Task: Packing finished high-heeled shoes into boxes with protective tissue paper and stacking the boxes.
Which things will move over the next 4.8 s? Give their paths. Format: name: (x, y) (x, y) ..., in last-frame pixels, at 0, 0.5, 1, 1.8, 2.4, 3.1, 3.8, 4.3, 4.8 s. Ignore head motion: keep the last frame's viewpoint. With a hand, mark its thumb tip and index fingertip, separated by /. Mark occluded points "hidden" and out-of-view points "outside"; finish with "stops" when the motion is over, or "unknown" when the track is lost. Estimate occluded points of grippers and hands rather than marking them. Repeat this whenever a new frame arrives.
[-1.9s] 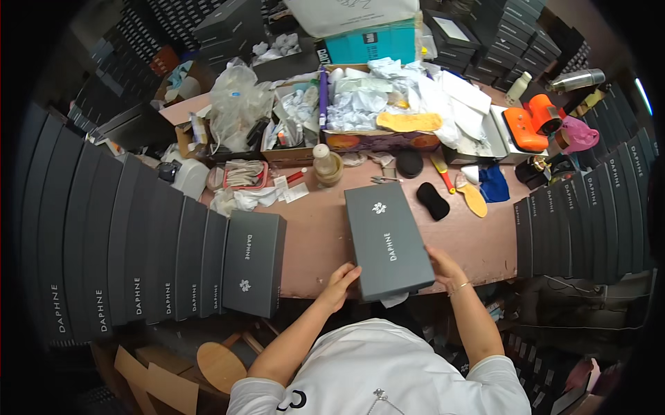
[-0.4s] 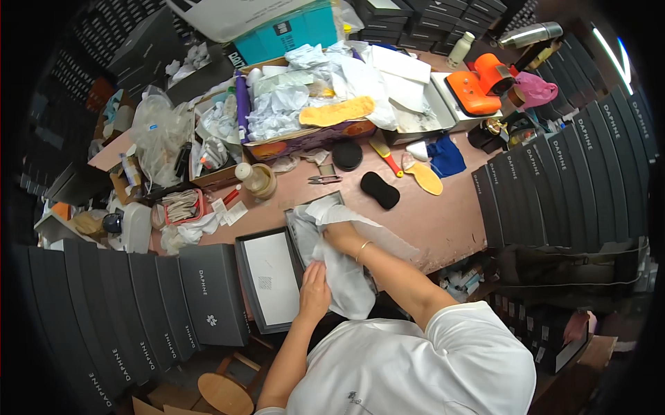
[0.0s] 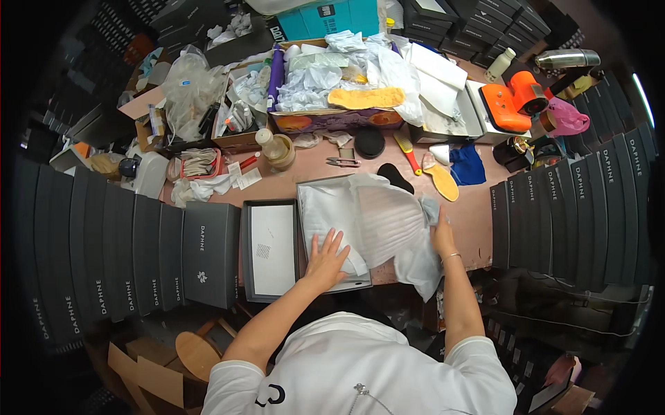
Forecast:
black high-heeled shoe: hidden hidden hidden hidden hidden (336, 221) (301, 268) (312, 282) (303, 268)
white dust bag: hidden (329, 222) (334, 233) (318, 218) (305, 280) (225, 242) (260, 218) stops
white tissue paper sheet: (374, 220) (318, 229) (356, 216) (355, 209) stops
pale blue paper wad: hidden hidden hidden hidden hidden hidden (303, 247) (301, 264) (293, 252)
left hand: (341, 260)/(346, 248) (318, 310)/(318, 302) (319, 225)/(310, 216) (288, 248)/(285, 235) (286, 268)/(294, 259) (154, 265)/(161, 248) (281, 251)/(311, 261) (291, 275)/(309, 271) (275, 263)/(304, 259)
right hand: (436, 227)/(443, 206) (289, 250)/(283, 227) (373, 232)/(370, 217) (321, 247)/(333, 238) (315, 248)/(317, 235) (356, 235)/(363, 224) (319, 253)/(323, 231) (309, 267)/(312, 260) (302, 259)/(297, 249)

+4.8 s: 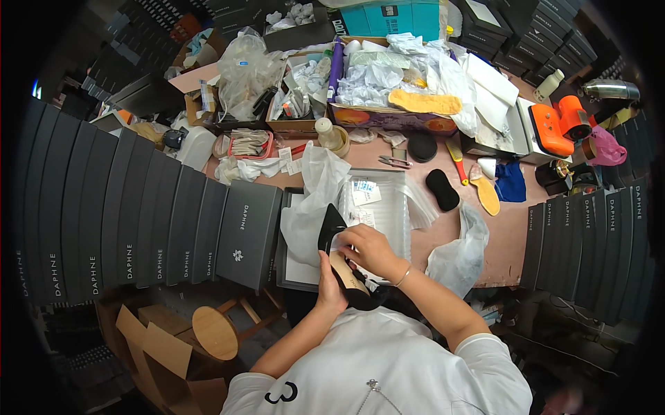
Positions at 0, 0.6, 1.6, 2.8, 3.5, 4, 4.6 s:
black high-heeled shoe: (344, 259) (349, 266) (333, 263) (339, 257) (338, 288) (341, 289) (344, 288)
white toe insert: hidden hidden (329, 246) (382, 220) stops
pale blue paper wad: (339, 242) hidden (374, 224) (363, 210) stops
left hand: (317, 250)/(346, 251) (323, 251)/(353, 250) (308, 253)/(338, 255) (314, 254)/(336, 241) (320, 238)/(332, 237) (310, 238)/(323, 245) (314, 238)/(330, 240)
right hand: (346, 250)/(343, 239) (351, 259)/(342, 245) (369, 241)/(372, 230) (320, 253)/(321, 236) (323, 302)/(329, 287) (306, 280)/(318, 274) (329, 266)/(335, 259)

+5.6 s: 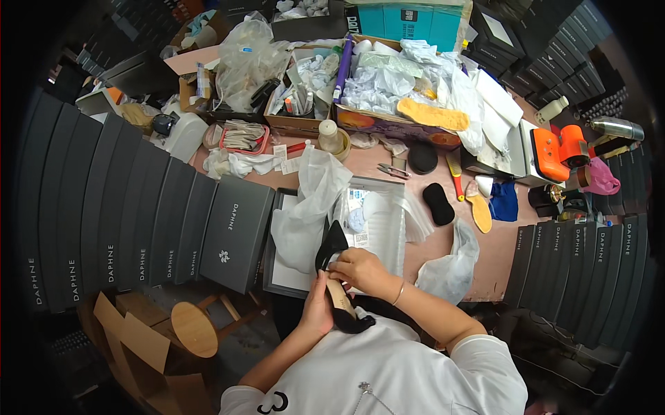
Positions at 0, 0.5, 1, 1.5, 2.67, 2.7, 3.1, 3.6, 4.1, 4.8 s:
black high-heeled shoe: (339, 280) (329, 268) (329, 284) (331, 275) (347, 286) (348, 285) (350, 285) (319, 263) (293, 226) (293, 226)
white dust bag: (450, 266) (450, 266) (450, 266) (450, 266) (450, 266) (450, 266) (450, 266) (450, 266) (431, 267) (344, 247)
white toe insert: (336, 259) (324, 251) (327, 267) (328, 255) hidden hidden hidden hidden hidden hidden
pale blue paper wad: (356, 220) (347, 240) (347, 251) (348, 263) (344, 274) (344, 274) (347, 271) (317, 246) (297, 225) hidden
left hand: (320, 272)/(335, 270) (308, 257)/(332, 259) (315, 274)/(331, 276) (314, 261)/(336, 267) (340, 275)/(345, 273) (341, 275)/(347, 274) (346, 277)/(346, 275) (308, 255)/(322, 257) (393, 251)/(394, 251) (339, 259)/(335, 236)
right hand: (338, 280)/(335, 265) (350, 258)/(344, 247) (342, 261)/(332, 230) (351, 270)/(355, 256) (355, 287)/(359, 279) (355, 287)/(359, 277) (354, 278)/(357, 267) (359, 271)/(377, 231) (445, 265)/(442, 257) (367, 291)/(360, 275)

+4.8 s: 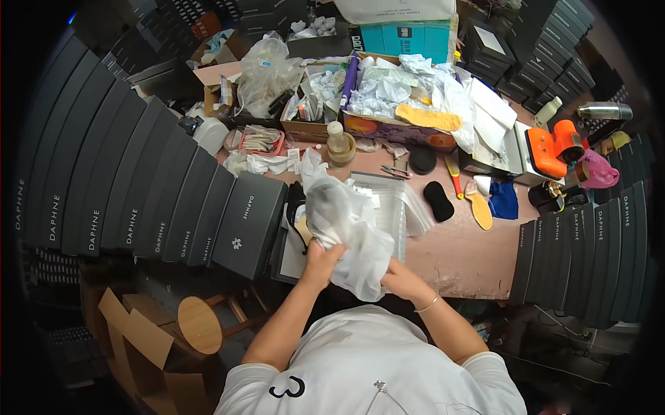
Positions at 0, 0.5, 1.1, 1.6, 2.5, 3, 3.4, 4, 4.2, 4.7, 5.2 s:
black high-heeled shoe: hidden hidden (419, 239) (344, 266) (319, 248) (330, 254) (332, 258) (331, 278) (311, 280) (316, 260) (334, 265)
white dust bag: (348, 237) (380, 226) (369, 203) stops
white toe insert: hidden hidden (417, 239) (343, 269) (329, 257) (371, 206) (365, 219) (370, 215) (372, 213) (376, 210) (326, 260)
pale blue paper wad: hidden hidden (444, 247) (410, 233) (363, 214) hidden hidden hidden hidden (363, 209) (363, 209)
left hand: (341, 239)/(338, 222) (314, 183)/(322, 179) (350, 190)/(362, 193) (330, 244)/(354, 252) (306, 234)/(327, 240) (303, 238)/(336, 241) (303, 242)/(330, 241) (305, 232)/(308, 228) (290, 235)/(295, 227) (288, 246)/(324, 245) (309, 256)/(335, 251)
right hand: (367, 269)/(361, 256) (405, 250)/(406, 233) (442, 243)/(445, 226) (348, 262)/(336, 248) (360, 235)/(365, 230) (364, 226)/(370, 214) (306, 248)/(302, 244) (297, 277)/(299, 250) (314, 303)/(305, 290) (371, 219)/(371, 215) (334, 271)/(333, 259)

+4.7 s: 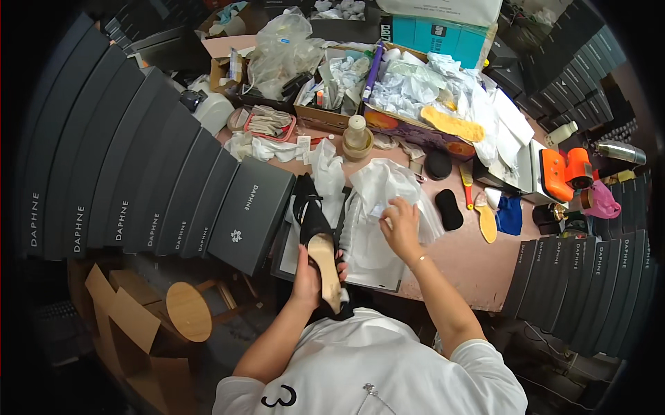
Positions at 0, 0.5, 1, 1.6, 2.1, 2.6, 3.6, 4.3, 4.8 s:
black high-heeled shoe: (306, 201) (306, 201) (306, 201) (306, 201) (306, 201) (306, 201) (306, 201) (318, 218) (310, 207)
black high-heeled shoe: (324, 261) (343, 268) (343, 264) (354, 272) (358, 278) (341, 278) (361, 277) (365, 243) (362, 239)
white toe insert: (393, 215) (339, 266) (349, 260) (355, 265) (357, 258) (336, 260) (360, 255) hidden hidden
pale blue paper wad: (378, 211) (378, 211) (385, 211) (378, 226) (386, 210) (372, 233) (364, 264) hidden hidden
left hand: (296, 245)/(333, 246) (318, 257)/(344, 253) (347, 255)/(360, 264) (365, 278)/(372, 274) (360, 262)/(373, 275) (332, 267)/(348, 271) (354, 262)/(377, 271) (302, 241)/(311, 227) (300, 228)/(315, 214)
right hand: (384, 223)/(385, 218) (344, 276)/(344, 263) (384, 225)/(384, 199) (377, 234)/(377, 226) (380, 215)/(382, 206) (365, 240)/(364, 216) (363, 269)/(371, 258) (373, 230)/(380, 210) (369, 262)/(357, 248)

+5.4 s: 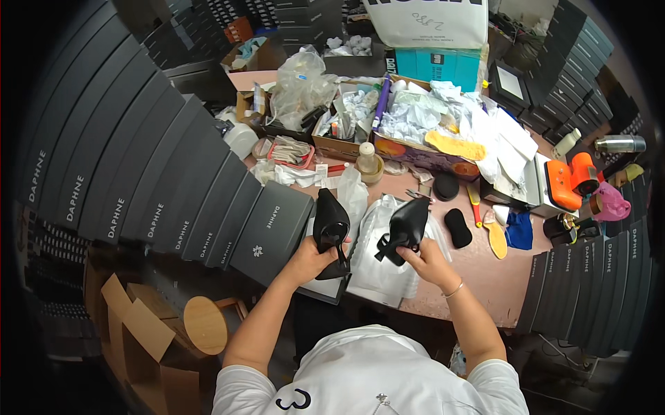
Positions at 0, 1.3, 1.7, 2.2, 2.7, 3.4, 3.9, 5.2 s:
black high-heeled shoe: (330, 232) (372, 189) (350, 226) (393, 226) (393, 226) (393, 226) (393, 226) (388, 266)
black high-heeled shoe: (405, 230) (392, 235) (392, 235) (392, 235) (398, 264) (380, 265) (373, 268) (396, 273)
black oblong sponge: (457, 228) (445, 175) (383, 235) (436, 272) (448, 230) (424, 252) (432, 243) (474, 234)
left hand: (341, 248)/(346, 240) (370, 241)/(371, 240) (353, 257)/(353, 255) (371, 252)/(369, 253) (408, 269)/(399, 253) (369, 289)/(362, 270) (380, 285)/(370, 268) (350, 248)/(370, 252)
right hand: (398, 253)/(400, 246) (446, 183)/(449, 170) (392, 259)/(384, 233) (429, 280)/(433, 262) (441, 255)/(444, 233) (426, 274)/(412, 257) (431, 258)/(426, 243) (408, 262)/(389, 263)

